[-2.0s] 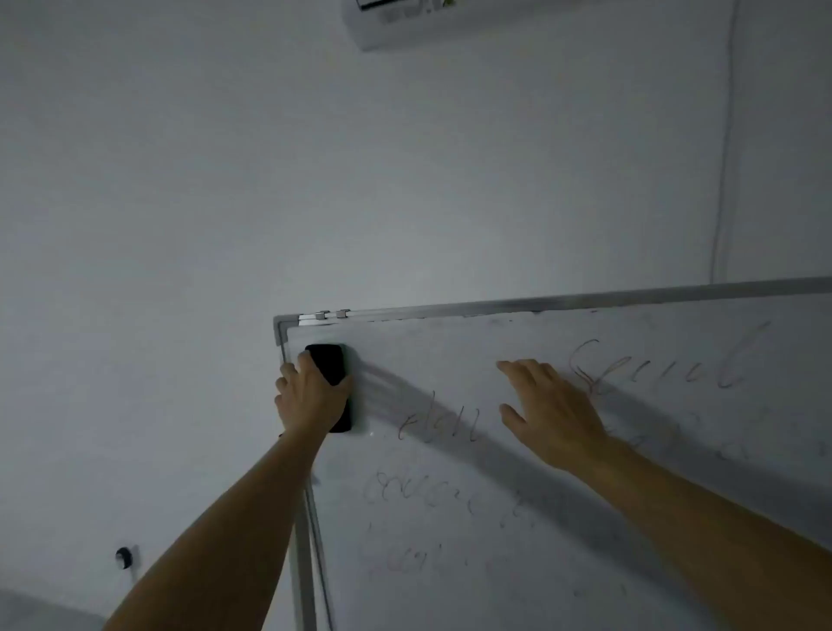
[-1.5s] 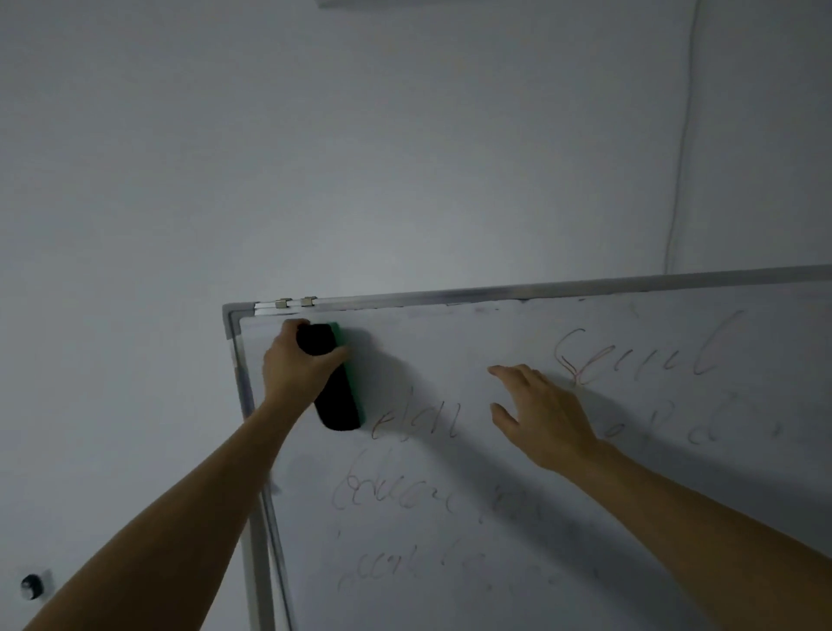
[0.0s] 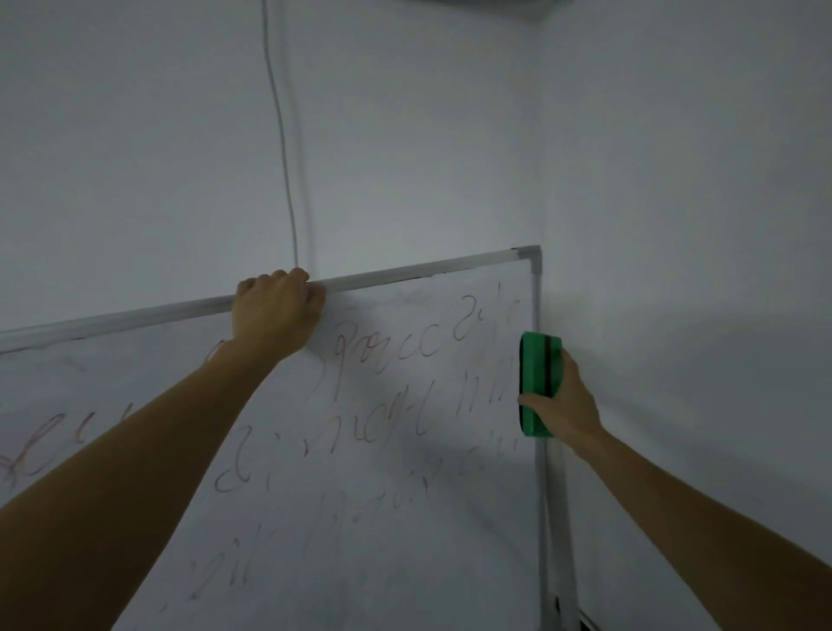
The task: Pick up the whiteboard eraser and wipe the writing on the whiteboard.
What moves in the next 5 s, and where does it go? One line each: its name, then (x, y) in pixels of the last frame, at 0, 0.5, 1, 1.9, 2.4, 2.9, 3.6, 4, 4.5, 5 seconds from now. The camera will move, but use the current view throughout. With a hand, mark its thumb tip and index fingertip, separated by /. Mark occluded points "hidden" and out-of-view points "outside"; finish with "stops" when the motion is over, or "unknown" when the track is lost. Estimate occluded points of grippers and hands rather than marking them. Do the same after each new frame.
green whiteboard eraser: (539, 384) (506, 389) (480, 394) (470, 384) (450, 380) (433, 373) (476, 340) (382, 418) (370, 410) (393, 384)
left hand: (315, 279)/(301, 289) (312, 270)/(293, 307) (312, 271)/(295, 305) (310, 271)/(293, 305) (310, 272)/(294, 306) (311, 272)/(293, 305) (290, 277)/(269, 310) (219, 280)/(203, 321) stops
right hand: (514, 395)/(557, 347) (492, 409)/(519, 354) (475, 430)/(481, 372) (466, 418)/(472, 363) (452, 413)/(451, 359) (441, 405)/(434, 357) (473, 370)/(482, 319) (394, 456)/(379, 405) (380, 448)/(370, 396) (391, 422)/(397, 367)

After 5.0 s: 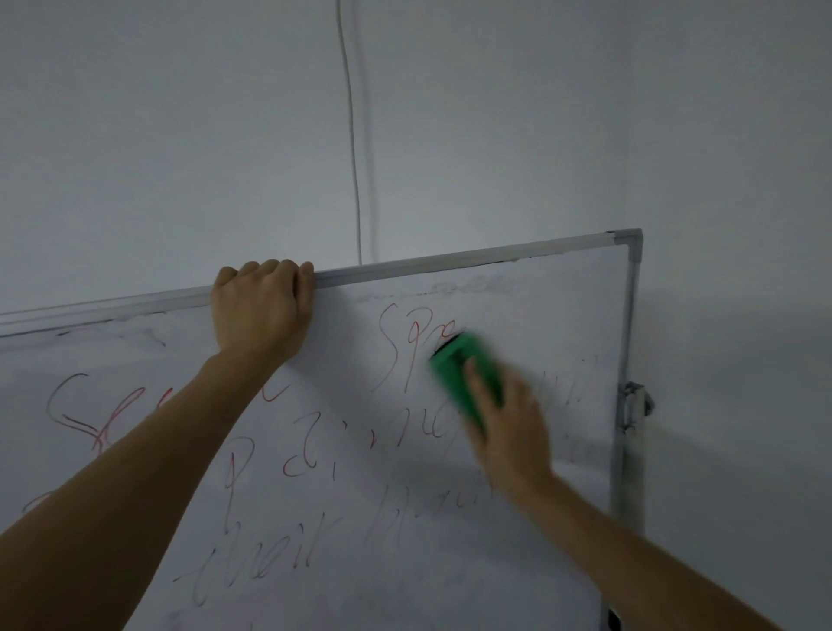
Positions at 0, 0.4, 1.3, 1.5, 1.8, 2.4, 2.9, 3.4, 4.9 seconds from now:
green whiteboard eraser: (467, 379) (574, 300) (440, 374) (533, 303) (388, 418) (446, 353) (432, 343) (371, 364) (222, 466)
left hand: (299, 262)/(282, 301) (237, 269)/(220, 310) (228, 270)/(213, 311) (237, 269)/(223, 309) (232, 269)/(219, 311) (229, 272)/(215, 309) (213, 275)/(199, 312) (70, 285)/(70, 333) outside/(5, 331)
right hand: (462, 419)/(474, 360) (543, 323)/(592, 276) (447, 415)/(439, 359) (504, 330)/(550, 278) (409, 449)/(381, 400) (443, 390)/(451, 328) (425, 381)/(438, 318) (376, 406)/(370, 342) (238, 517)/(210, 448)

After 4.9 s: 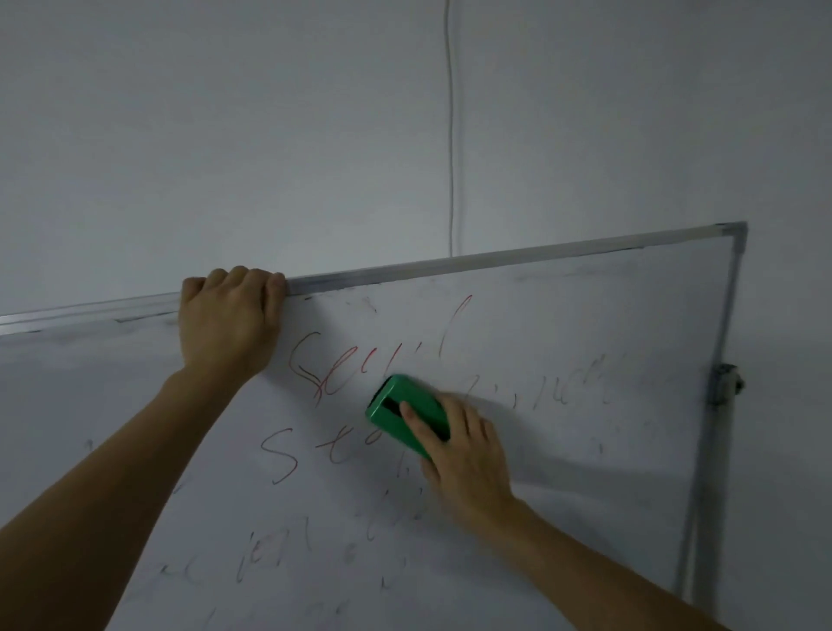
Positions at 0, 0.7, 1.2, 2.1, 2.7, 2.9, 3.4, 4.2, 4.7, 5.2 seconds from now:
green whiteboard eraser: (410, 415) (495, 321) (472, 361) (347, 445) (374, 401) (458, 332) (453, 330) (319, 422) (322, 386) (349, 357)
left hand: (271, 274)/(260, 296) (229, 280)/(224, 298) (231, 279)/(226, 297) (140, 292)/(143, 308) (138, 293)/(140, 305) (148, 292)/(152, 306) (149, 293)/(151, 306) (139, 295)/(143, 306) (138, 296)/(148, 306) (140, 293)/(151, 304)
right hand: (418, 460)/(410, 397) (484, 358)/(505, 297) (464, 397)/(478, 337) (363, 486)/(337, 432) (381, 443)/(370, 382) (430, 357)/(474, 305) (426, 357)/(467, 303) (340, 457)/(312, 403) (334, 428)/(316, 366) (350, 399)/(346, 335)

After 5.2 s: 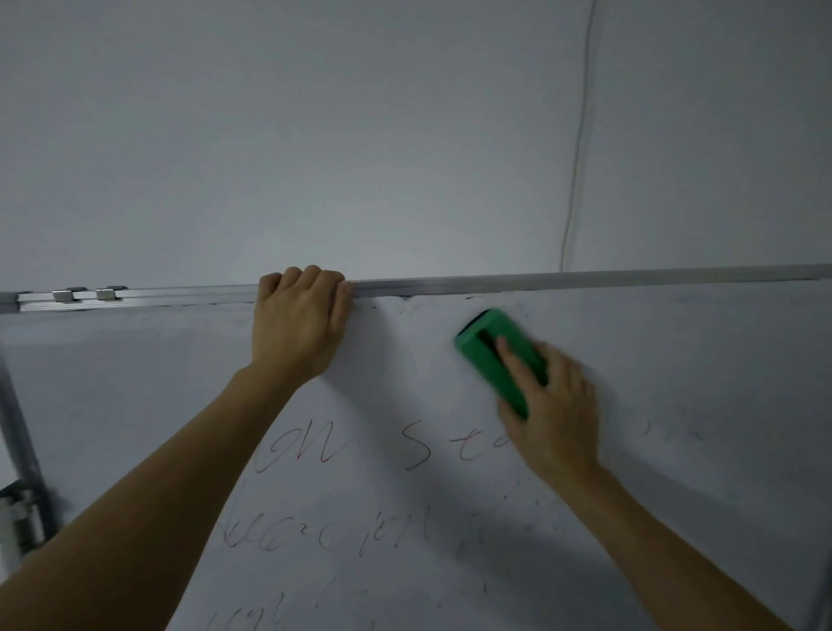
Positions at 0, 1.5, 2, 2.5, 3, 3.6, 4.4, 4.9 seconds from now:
green whiteboard eraser: (502, 359) (213, 476) (248, 505) (285, 506) (278, 493) (366, 484) (181, 461) (260, 521)
left hand: (341, 280)/(335, 290) (33, 299)/(47, 298) (22, 300)/(35, 300) (35, 297)/(49, 298) (39, 296)/(53, 299) (38, 296)/(52, 300) (25, 294)/(37, 300) (181, 296)/(193, 269)
right hand: (495, 400)/(507, 338) (213, 507)/(204, 456) (236, 526)/(257, 477) (267, 522)/(304, 477) (264, 511)/(292, 462) (344, 474)/(403, 450) (180, 496)/(175, 435) (245, 554)/(265, 493)

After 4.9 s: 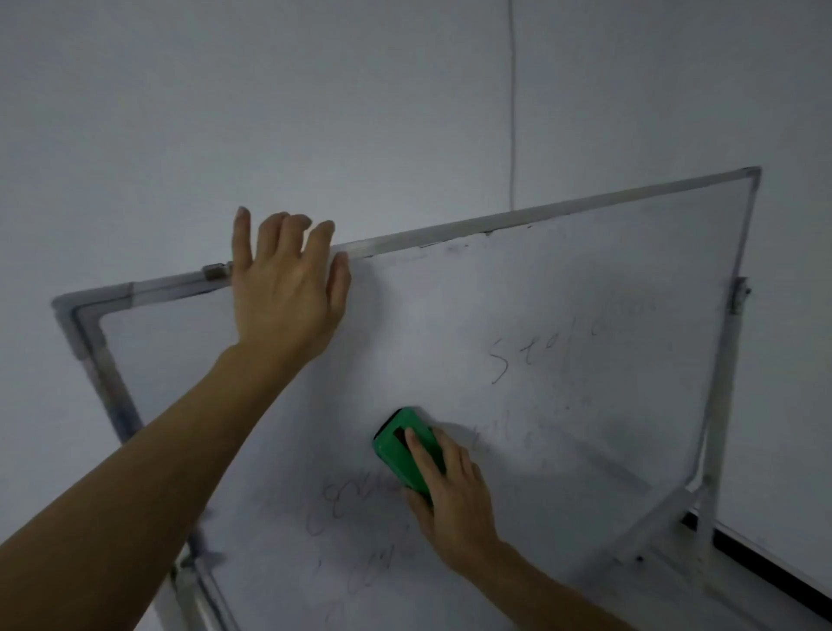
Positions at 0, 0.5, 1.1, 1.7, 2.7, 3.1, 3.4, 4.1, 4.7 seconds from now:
green whiteboard eraser: (411, 453) (474, 423) (526, 356) (557, 305) (588, 403) (617, 362) (562, 368) (619, 317) (636, 290)
left hand: (333, 252)/(316, 229) (454, 212)/(430, 242) (446, 206)/(427, 244) (450, 209)/(433, 246) (493, 207)/(465, 235) (550, 194)/(522, 222) (565, 186)/(533, 219) (560, 186)/(542, 221) (560, 182)/(542, 220)
right hand: (401, 487)/(414, 426) (469, 450)/(472, 405) (520, 378)/(528, 338) (536, 322)/(567, 282) (572, 397)/(616, 377) (599, 368)/(628, 339) (556, 387)/(564, 353) (603, 330)/(628, 296) (615, 295)/(653, 267)

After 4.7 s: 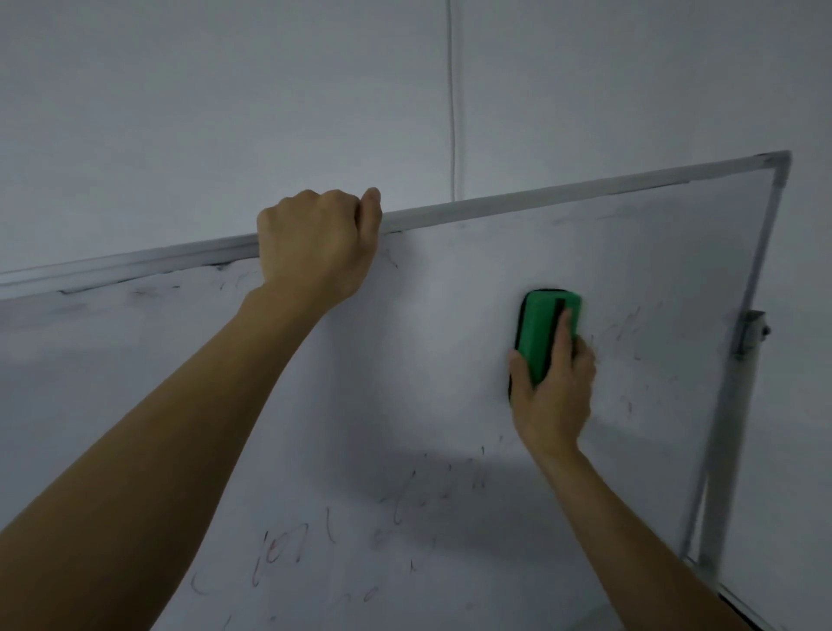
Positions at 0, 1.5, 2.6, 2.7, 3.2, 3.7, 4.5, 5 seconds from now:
green whiteboard eraser: (543, 342) (542, 410) (661, 346) (663, 346) (637, 321) (668, 296) (628, 375) (645, 377)
left hand: (364, 181)/(336, 244) (570, 168)/(515, 198) (573, 157)/(521, 198) (571, 155)/(520, 197) (562, 153)/(514, 196) (559, 153)/(513, 199) (608, 158)/(565, 188) (641, 160)/(600, 193)
right hand: (513, 348)/(571, 310) (525, 436)/(552, 390) (636, 353)/(683, 319) (636, 345)/(693, 316) (615, 340)/(647, 293) (646, 314)/(678, 270) (625, 400)/(623, 364) (647, 398)/(639, 363)

